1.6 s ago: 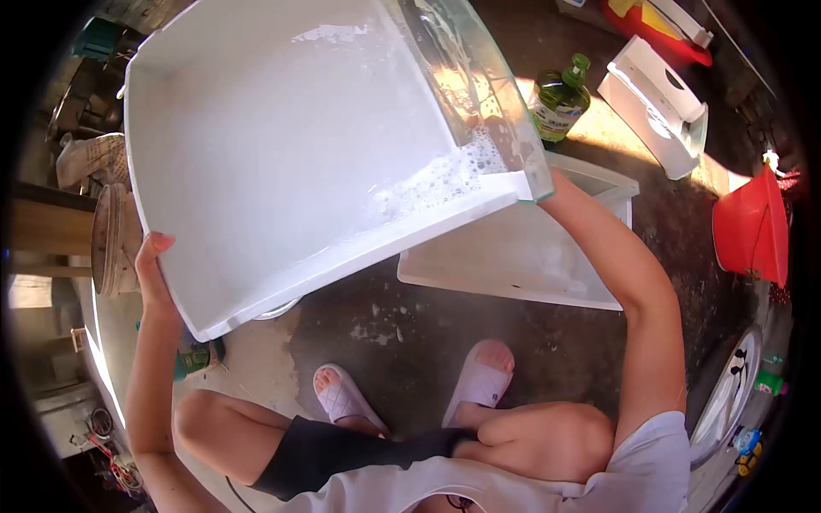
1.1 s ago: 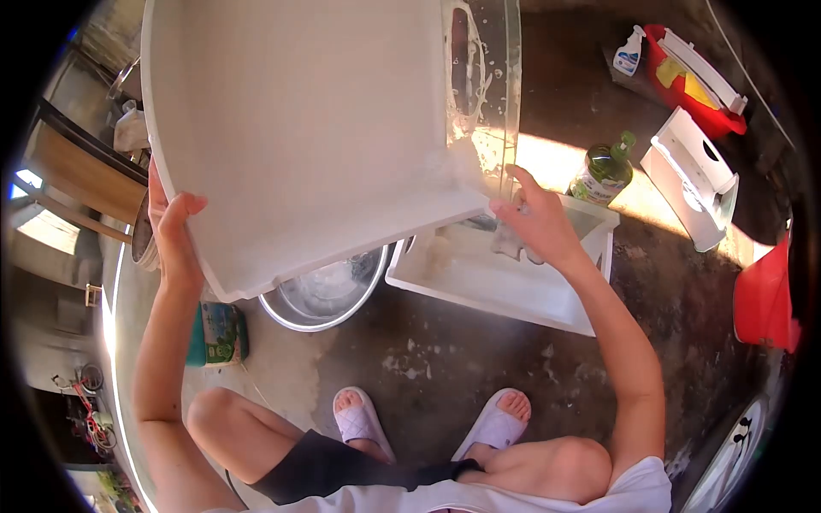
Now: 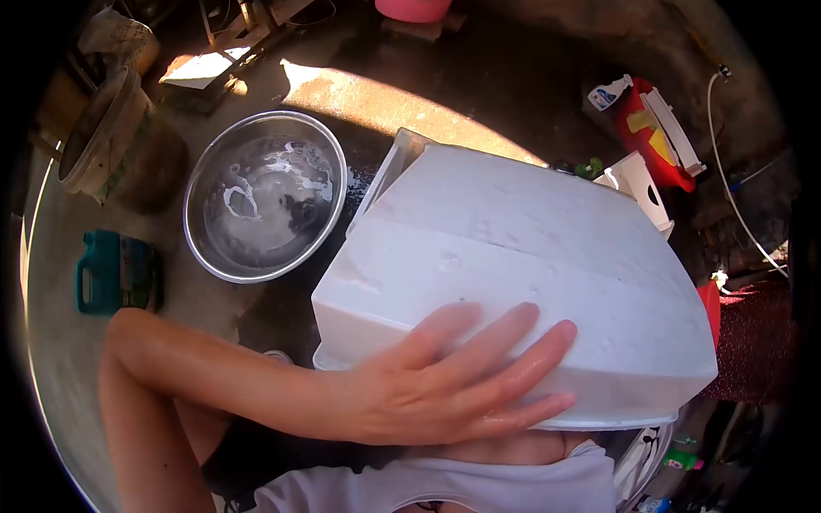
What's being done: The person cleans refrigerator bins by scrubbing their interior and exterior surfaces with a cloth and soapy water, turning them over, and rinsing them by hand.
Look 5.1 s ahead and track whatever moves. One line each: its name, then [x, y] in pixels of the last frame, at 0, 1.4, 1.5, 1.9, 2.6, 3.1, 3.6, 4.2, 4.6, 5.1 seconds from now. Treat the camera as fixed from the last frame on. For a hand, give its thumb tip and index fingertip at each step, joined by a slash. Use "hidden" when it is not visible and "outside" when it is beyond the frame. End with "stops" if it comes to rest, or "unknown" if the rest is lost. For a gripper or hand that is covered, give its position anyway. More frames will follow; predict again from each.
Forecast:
white refrigerator drawer with clear front: [513, 276] [606, 252] [611, 251] [614, 240] [609, 252] [599, 231] [600, 214] [618, 195] [600, 171] [599, 185]
left hand: [515, 406]/[576, 394] [290, 130]/[299, 138] [243, 161]/[255, 163] [402, 50]/[430, 50] [310, 128]/[316, 121] [433, 50]/[461, 58] [474, 217]/[473, 186] [245, 193]/[252, 198] [346, 41]/[364, 53] [459, 212]/[448, 157]
right hand: [508, 198]/[504, 201] [741, 257]/[724, 235] [738, 261]/[720, 235] [737, 229]/[712, 197] [739, 207]/[718, 182] [730, 179]/[706, 155] [728, 171]/[706, 150] [735, 223]/[712, 196] [726, 227]/[704, 202] [725, 242]/[706, 215]

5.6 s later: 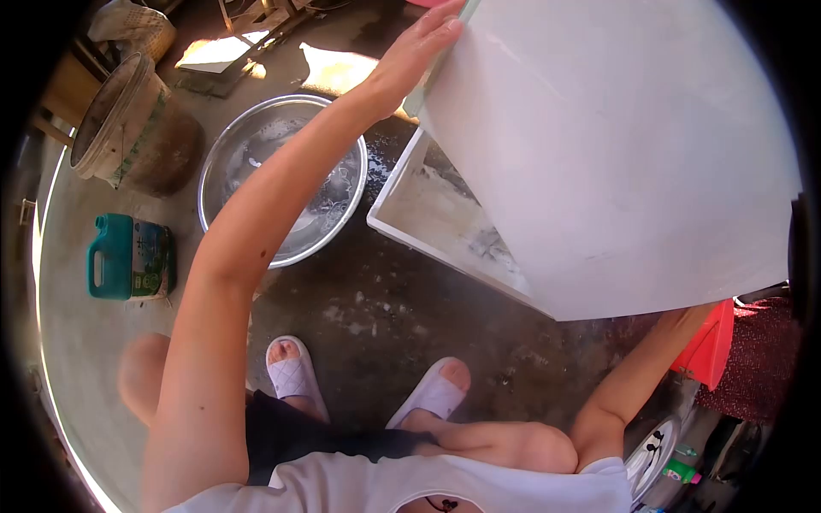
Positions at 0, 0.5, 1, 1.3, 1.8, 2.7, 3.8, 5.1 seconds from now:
white refrigerator drawer with clear front: [616, 154] [571, 131] [551, 107] [556, 117] [553, 114] [530, 116] [582, 103] [534, 163]
left hand: [465, 24]/outside [247, 162]/[256, 161] [572, 25]/[594, 48] [543, 100]/[552, 86] outside unknown
right hand: [731, 232]/[717, 209] [663, 204]/[650, 184] [657, 158]/[645, 154] [682, 177]/[651, 157] [667, 165]/[660, 157] [632, 166]/[617, 152] [595, 228]/[588, 202] [635, 229]/[645, 224]

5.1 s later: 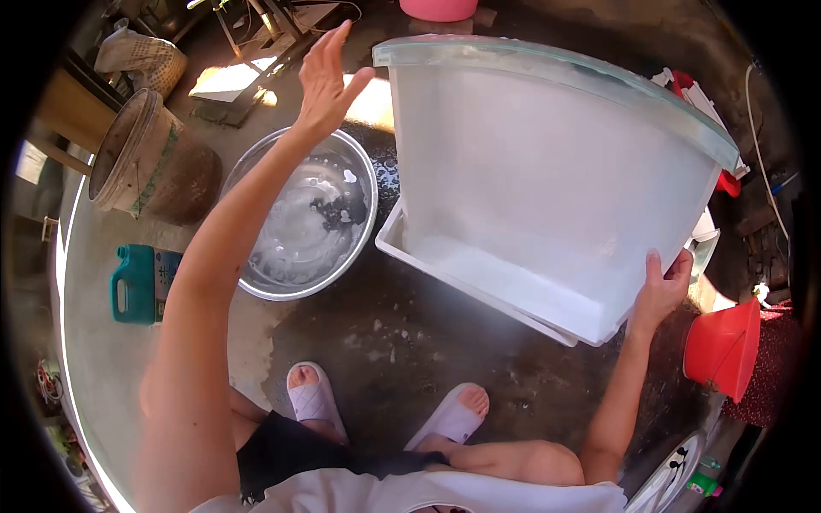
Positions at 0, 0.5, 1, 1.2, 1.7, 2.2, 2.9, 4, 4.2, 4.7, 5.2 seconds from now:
white refrigerator drawer with clear front: [545, 186] [567, 196] [575, 188] [571, 193] [567, 192] [551, 209] [549, 187] [684, 185] [679, 287] [665, 311] [586, 75]
left hand: [364, 76]/[345, 43] [287, 212]/[292, 211] [439, 87]/[454, 87] [288, 160]/[303, 159] [490, 101]/[512, 104] [309, 152]/[320, 147] [537, 177]/[532, 145] [610, 242]/[700, 240] [580, 333]/[580, 353] [544, 343]/[549, 365] [354, 101]/[363, 69]
right hand: [654, 253]/[665, 247] [660, 286]/[674, 269] [671, 262]/[682, 247] [663, 265]/[674, 253] [659, 257]/[666, 249] [657, 252]/[666, 243] [657, 223]/[666, 210] [579, 212]/[572, 203] [558, 203]/[553, 197] [544, 225]/[539, 217] [600, 254]/[593, 253]

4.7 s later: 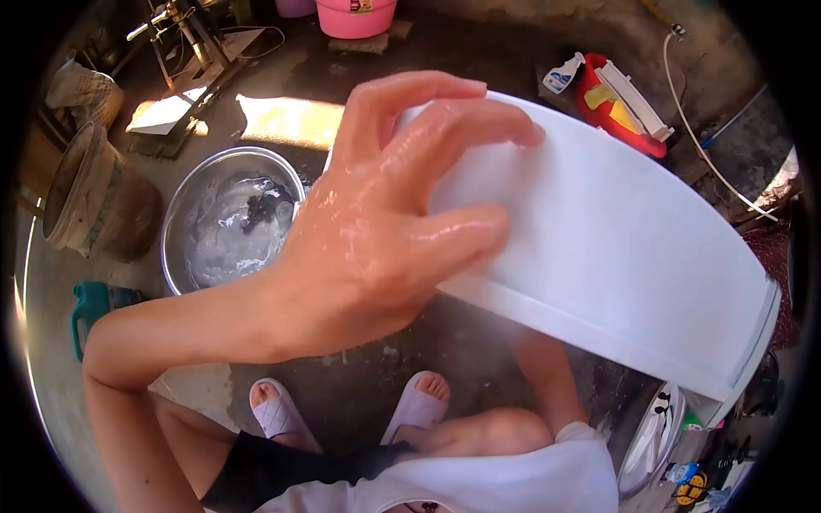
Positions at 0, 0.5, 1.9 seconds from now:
white refrigerator drawer with clear front: [584, 244] [471, 61] [465, 131]
left hand: [440, 247]/[432, 240] [278, 105]/[284, 80] [283, 131]/[286, 108]
right hand: [461, 205]/[456, 199] [516, 217]/[512, 220] [586, 211]/[576, 199]

